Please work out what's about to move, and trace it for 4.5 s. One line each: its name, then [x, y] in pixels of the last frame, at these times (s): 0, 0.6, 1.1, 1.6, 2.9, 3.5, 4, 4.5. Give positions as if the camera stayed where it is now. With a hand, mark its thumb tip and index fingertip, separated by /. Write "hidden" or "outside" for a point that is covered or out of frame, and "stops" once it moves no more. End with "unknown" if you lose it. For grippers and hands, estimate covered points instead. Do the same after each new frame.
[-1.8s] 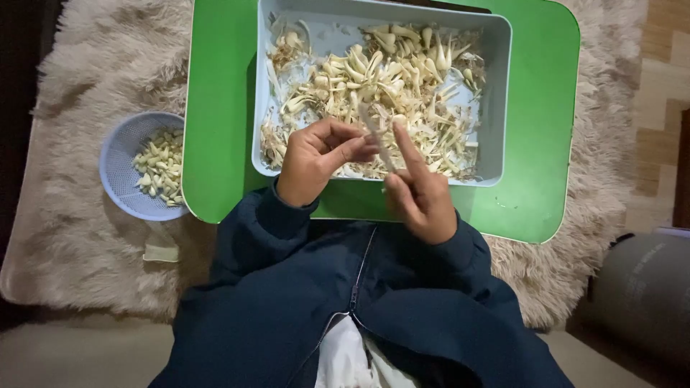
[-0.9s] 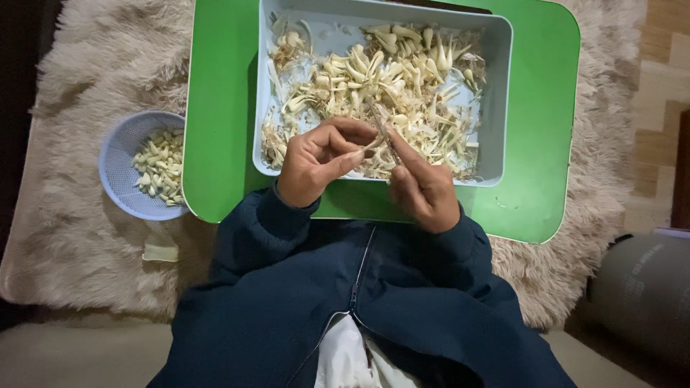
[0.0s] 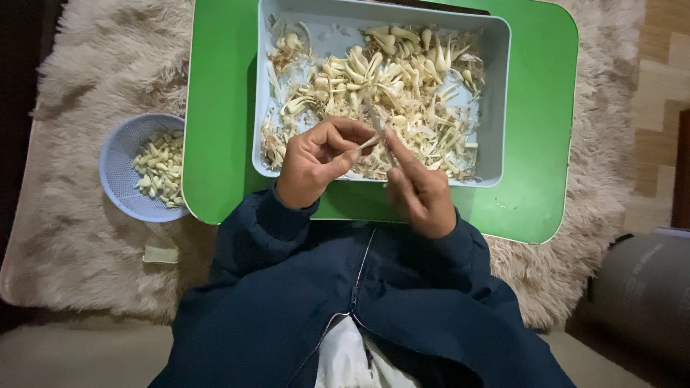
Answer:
small knife with yellow handle: [394, 163] [372, 175] [391, 170] [393, 170] [394, 169] [371, 174] [375, 170] [381, 163]
right hand: [391, 174]/[389, 130] [374, 185]/[384, 128] [391, 175]/[382, 134] [395, 176]/[382, 138] [394, 173]/[383, 138] [376, 185]/[388, 126] [375, 178]/[384, 128] [376, 177]/[374, 136]

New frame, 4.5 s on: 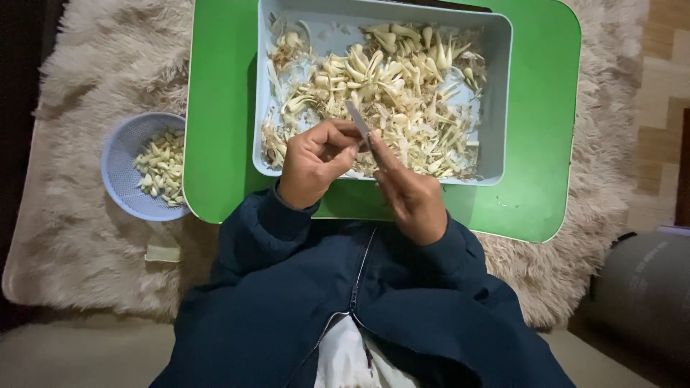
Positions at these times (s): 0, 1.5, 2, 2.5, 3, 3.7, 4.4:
small knife with yellow handle: [381, 163] [386, 166] [388, 169] [385, 171] [388, 172] [396, 171] [394, 164]
right hand: [376, 177]/[374, 135] [386, 175]/[387, 129] [387, 178]/[387, 132] [384, 179]/[388, 131] [385, 182]/[388, 131] [395, 182]/[408, 121] [395, 175]/[393, 129]

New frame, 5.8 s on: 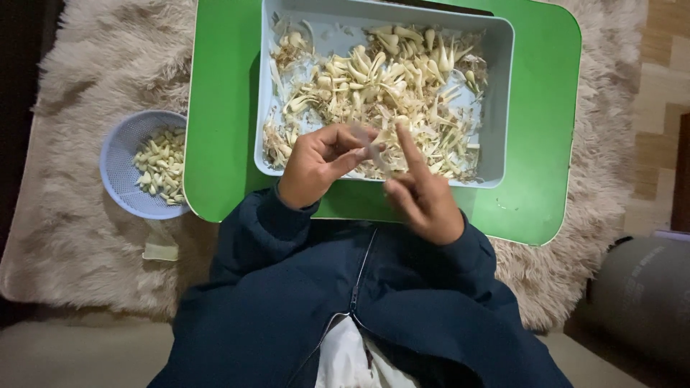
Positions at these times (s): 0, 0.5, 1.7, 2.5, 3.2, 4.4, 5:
small knife with yellow handle: [389, 176] [379, 179] [381, 174] [380, 176] [402, 163] [404, 178] [399, 179]
slender pale scallion bulb: [373, 149] [374, 144] [376, 145] [375, 143] [374, 145] [362, 138] [351, 123]
left hand: [361, 152]/[365, 144] [360, 157]/[368, 138] [363, 156]/[364, 150] [358, 157]/[362, 144] [360, 158]/[354, 159] [352, 141]/[347, 149] [341, 130]/[335, 139]
right hand: [391, 185]/[404, 126] [380, 190]/[392, 126] [383, 183]/[389, 125] [381, 184]/[389, 129] [403, 171]/[396, 132] [398, 186]/[406, 133] [388, 187]/[404, 129]

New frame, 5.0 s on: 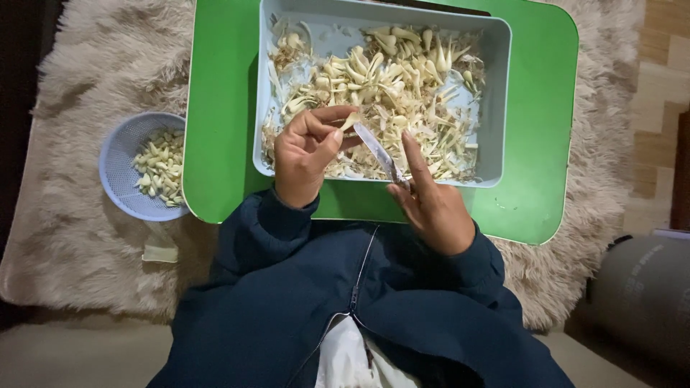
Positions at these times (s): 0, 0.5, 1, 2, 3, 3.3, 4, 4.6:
small knife with yellow handle: [398, 179] [427, 153] [391, 178] [409, 162] [411, 165] [420, 156] [407, 161] [395, 171]
slender pale scallion bulb: [349, 123] [354, 130] [362, 149] [361, 141] [370, 136] [368, 140] [358, 130] [358, 134]
left hand: [339, 130]/[333, 139] [344, 139]/[338, 146] [361, 158]/[353, 159] [356, 149]/[358, 135] [359, 147]/[372, 129] [358, 149]/[371, 132] [359, 138]/[357, 126] [361, 140]/[352, 133]
right hand: [387, 187]/[402, 129] [420, 158]/[446, 114] [385, 188]/[382, 135] [409, 167]/[405, 131] [405, 169]/[412, 113] [415, 156]/[420, 107] [413, 164]/[404, 122] [392, 178]/[392, 128]

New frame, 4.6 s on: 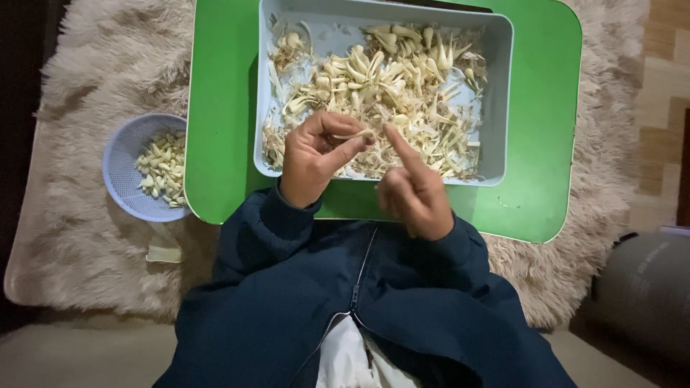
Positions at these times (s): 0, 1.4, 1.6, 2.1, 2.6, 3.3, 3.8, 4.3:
small knife with yellow handle: [394, 171] [385, 172] [385, 176] [377, 169] [378, 171] [416, 159] [390, 171] [389, 167]
left hand: [360, 141]/[351, 134] [362, 146]/[351, 145] [360, 149]/[350, 147] [358, 150]/[349, 149] [358, 146]/[353, 141] [354, 132]/[358, 123] stops
right hand: [391, 178]/[390, 129] [388, 181]/[375, 140] [386, 183]/[372, 144] [378, 178]/[373, 143] [379, 181]/[378, 150] [419, 164]/[418, 123] [394, 177]/[395, 123] [394, 173]/[377, 138]

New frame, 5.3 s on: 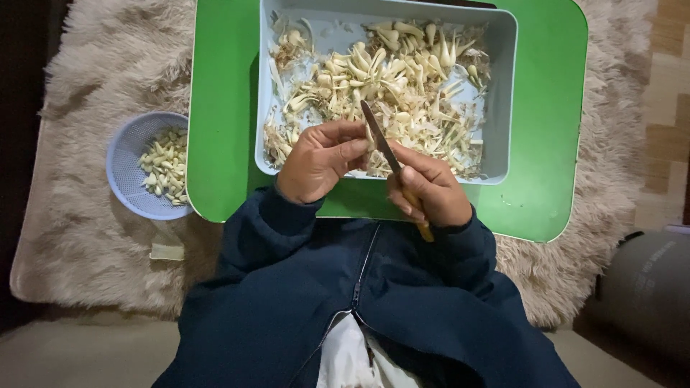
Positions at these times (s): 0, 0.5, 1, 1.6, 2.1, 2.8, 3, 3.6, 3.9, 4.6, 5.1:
small knife with yellow handle: [397, 170] [417, 158] [395, 169] [408, 166] [427, 224] [387, 221] [374, 219] [346, 217] [344, 210] [419, 145] [427, 140]
slender pale scallion bulb: [369, 137] [368, 135] [376, 146] [381, 144] [329, 204] [320, 205] [324, 203] hidden hidden hidden hidden
left hand: [361, 142]/[367, 131] [359, 140]/[370, 127] [367, 152]/[377, 143] [368, 155]/[374, 138] [323, 214]/[322, 207] [317, 217]/[316, 223] [315, 215]/[315, 216] [140, 186]/[141, 182] [228, 147]/[227, 147] [287, 95]/[284, 92] [343, 92]/[364, 80]
right hand: [407, 172]/[388, 137] [422, 160]/[413, 121] [398, 174]/[393, 128] [410, 174]/[401, 131] [409, 217]/[397, 199] [373, 228]/[366, 223] [371, 225]/[362, 217] [341, 210]/[330, 195] [347, 200]/[348, 193] [409, 151]/[420, 146] [412, 148]/[414, 134]

